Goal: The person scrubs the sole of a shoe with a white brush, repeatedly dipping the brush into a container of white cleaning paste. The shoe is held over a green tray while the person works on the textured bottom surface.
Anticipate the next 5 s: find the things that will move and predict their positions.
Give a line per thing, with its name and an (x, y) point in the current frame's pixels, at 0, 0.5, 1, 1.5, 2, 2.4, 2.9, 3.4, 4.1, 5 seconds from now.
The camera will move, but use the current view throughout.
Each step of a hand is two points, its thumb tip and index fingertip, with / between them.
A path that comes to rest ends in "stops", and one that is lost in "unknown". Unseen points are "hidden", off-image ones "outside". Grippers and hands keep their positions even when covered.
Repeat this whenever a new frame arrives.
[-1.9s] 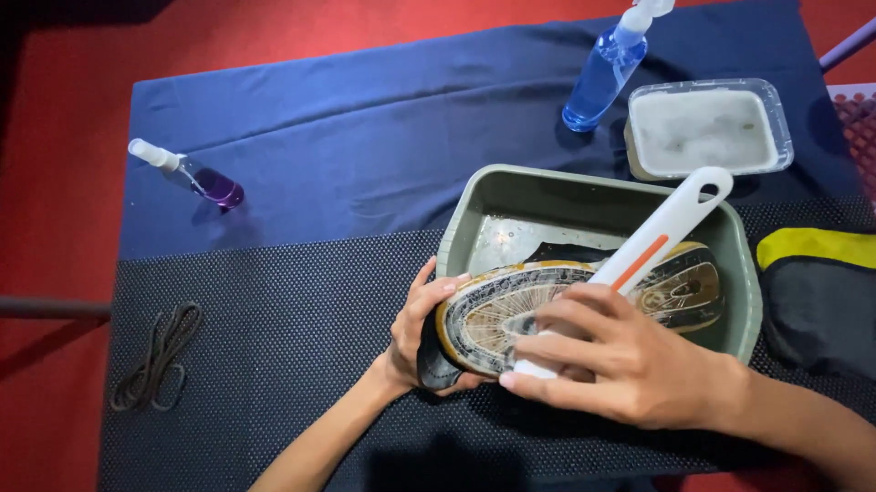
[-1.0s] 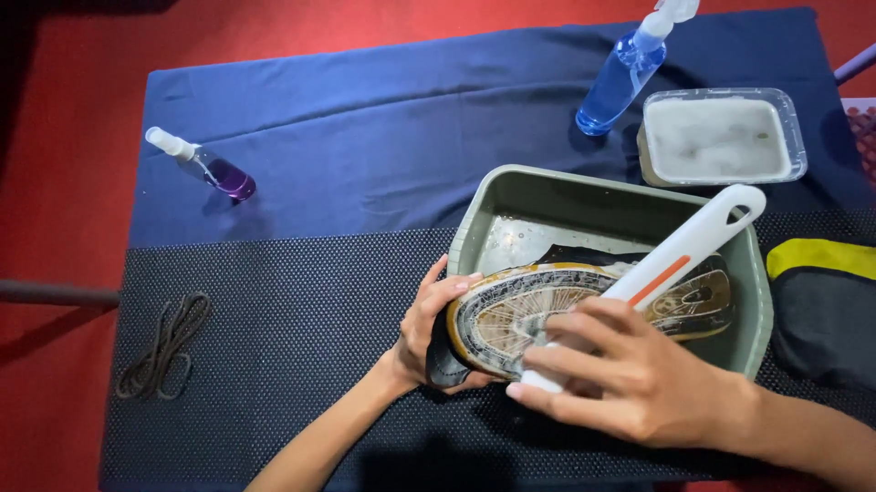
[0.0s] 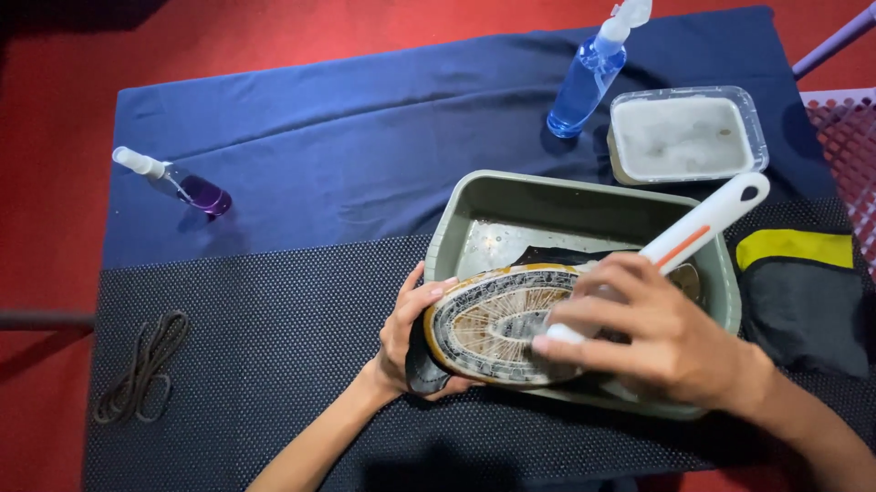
white brush with orange stripe: (657, 260) (669, 256) (669, 269) (676, 270) (678, 276) (690, 244) (708, 234) (731, 221) (705, 246) (717, 221)
right hand: (596, 377)/(537, 340) (612, 367)/(557, 347) (607, 379)/(560, 370) (620, 380)/(570, 375) (630, 392)/(577, 387) (633, 326)/(593, 339) (647, 321)/(608, 331) (653, 307)/(618, 320) (649, 343)/(597, 357) (641, 300)/(602, 313)

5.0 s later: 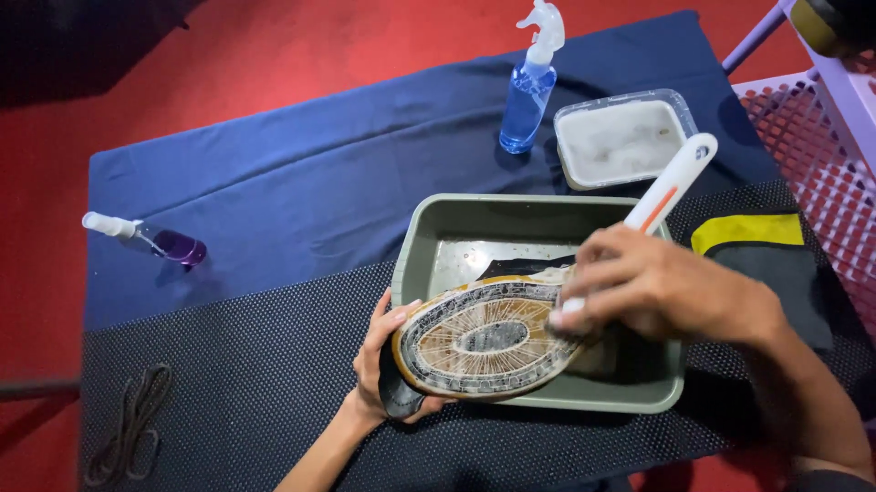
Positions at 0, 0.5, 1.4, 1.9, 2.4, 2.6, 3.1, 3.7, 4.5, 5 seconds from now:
white brush with orange stripe: (639, 225) (640, 233) (643, 229) (643, 228) (636, 231) (606, 242) (633, 236) (636, 241) (596, 230) (585, 228)
right hand: (584, 305)/(550, 321) (603, 324)/(552, 336) (586, 303)/(545, 315) (581, 291)/(533, 287) (611, 298)/(545, 270) (556, 305)/(516, 287) (596, 287)/(544, 276) (582, 300)/(535, 278) (550, 293)/(494, 268) (523, 289)/(476, 271)

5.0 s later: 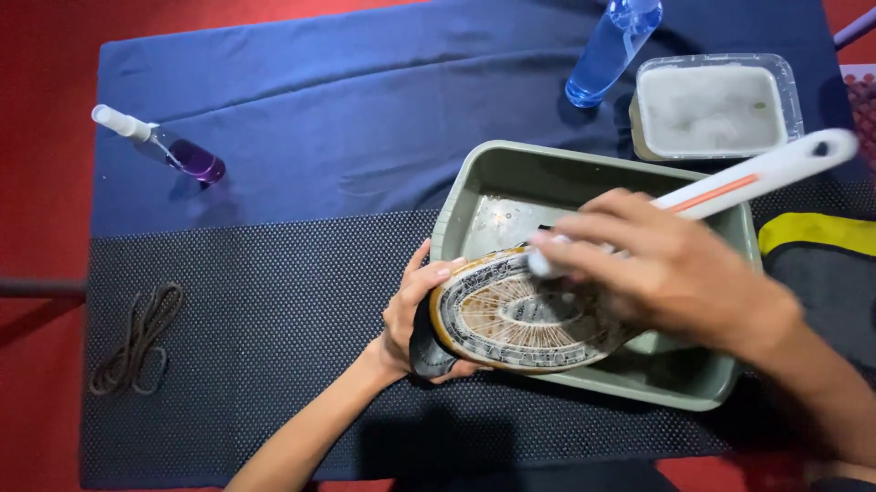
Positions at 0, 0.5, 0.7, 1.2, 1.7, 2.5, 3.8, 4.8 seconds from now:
white brush with orange stripe: (691, 202) (616, 168) (575, 194) (550, 206) (590, 176) (627, 163) (693, 202) (717, 181)
right hand: (591, 262)/(546, 235) (521, 270)/(479, 262) (485, 310)/(452, 297) (456, 339)/(436, 327) (492, 295)/(466, 286) (545, 261)/(503, 258) (578, 310)/(547, 294) (602, 280)/(563, 271)

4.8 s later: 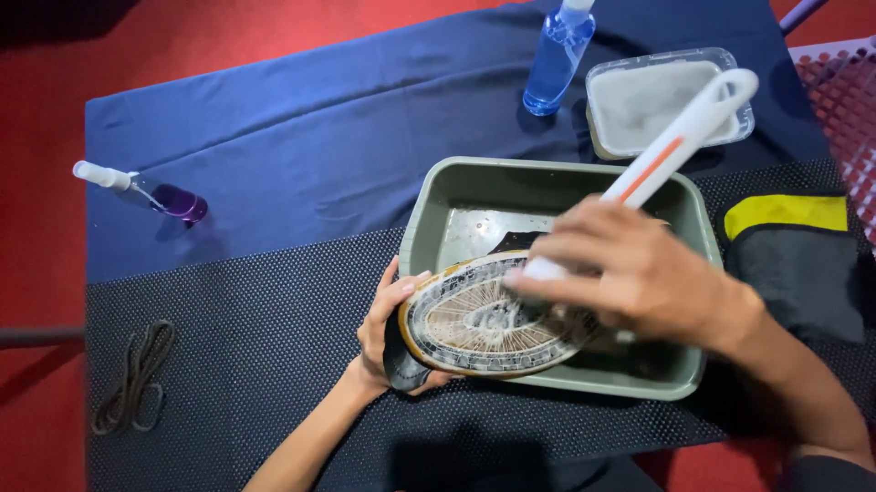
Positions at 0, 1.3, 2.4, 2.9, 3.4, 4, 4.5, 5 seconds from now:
white brush with orange stripe: (641, 178) (672, 178) (667, 190) (657, 199) (675, 205) (658, 216) (644, 227) (647, 244)
right hand: (552, 281)/(510, 276) (622, 275)/(549, 268) (599, 305)/(557, 302) (588, 317)/(538, 307) (590, 319)/(548, 314) (572, 322)/(530, 319) (571, 337)/(526, 330) (569, 359)/(530, 357)

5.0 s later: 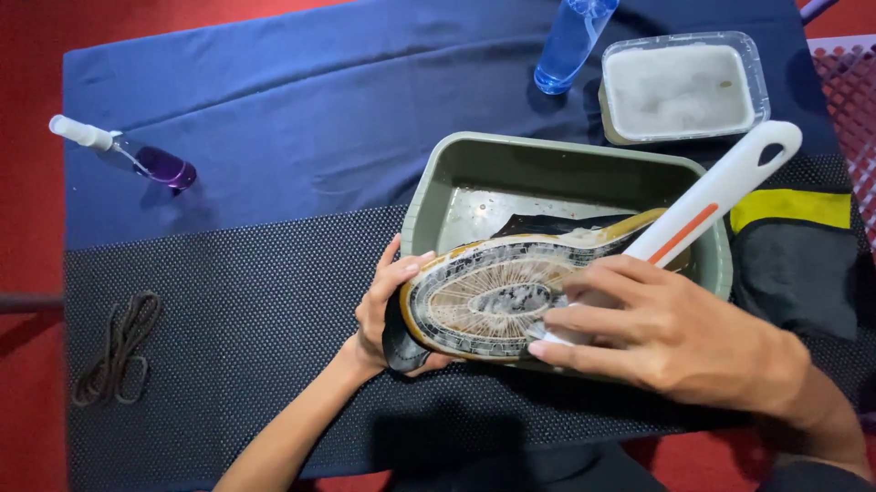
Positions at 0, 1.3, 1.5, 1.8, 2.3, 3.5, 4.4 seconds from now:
white brush with orange stripe: (671, 235) (614, 206) (610, 183) (588, 175) (541, 175) (629, 249) (712, 218)
right hand: (580, 350)/(539, 346) (518, 315)/(472, 306) (517, 284)/(463, 286) (491, 281)/(445, 276) (452, 293)/(412, 284) (538, 356)/(495, 354) (657, 279)/(600, 285)

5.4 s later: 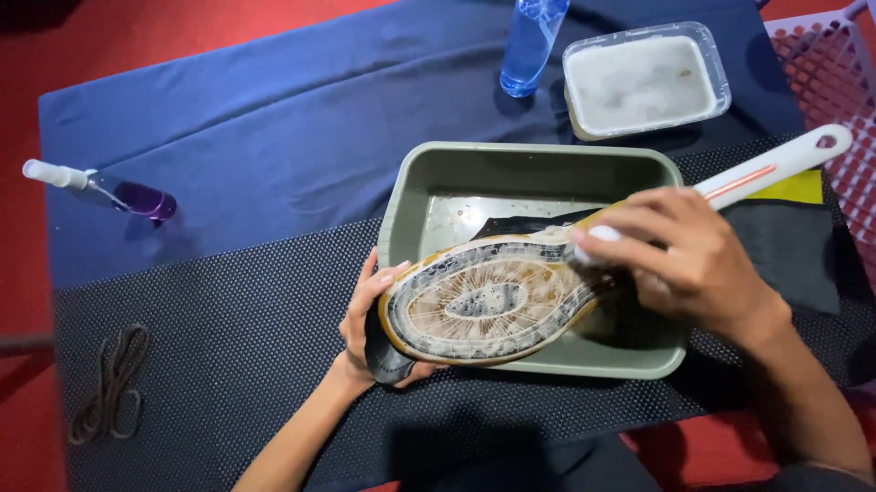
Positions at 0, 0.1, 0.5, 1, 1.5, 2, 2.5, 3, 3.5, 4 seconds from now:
white brush with orange stripe: (714, 191) (693, 194) (660, 201) (721, 202) (708, 210) (719, 231) (732, 240) (718, 228) (696, 208) (683, 198)
right hand: (644, 250)/(586, 234) (617, 250)/(569, 237) (588, 257)/(536, 243) (639, 244)/(581, 225) (626, 263)/(573, 251) (634, 303)/(585, 291) (639, 295)/(601, 287) (634, 287)/(595, 274) (625, 262)/(580, 257) (613, 259)/(573, 248)

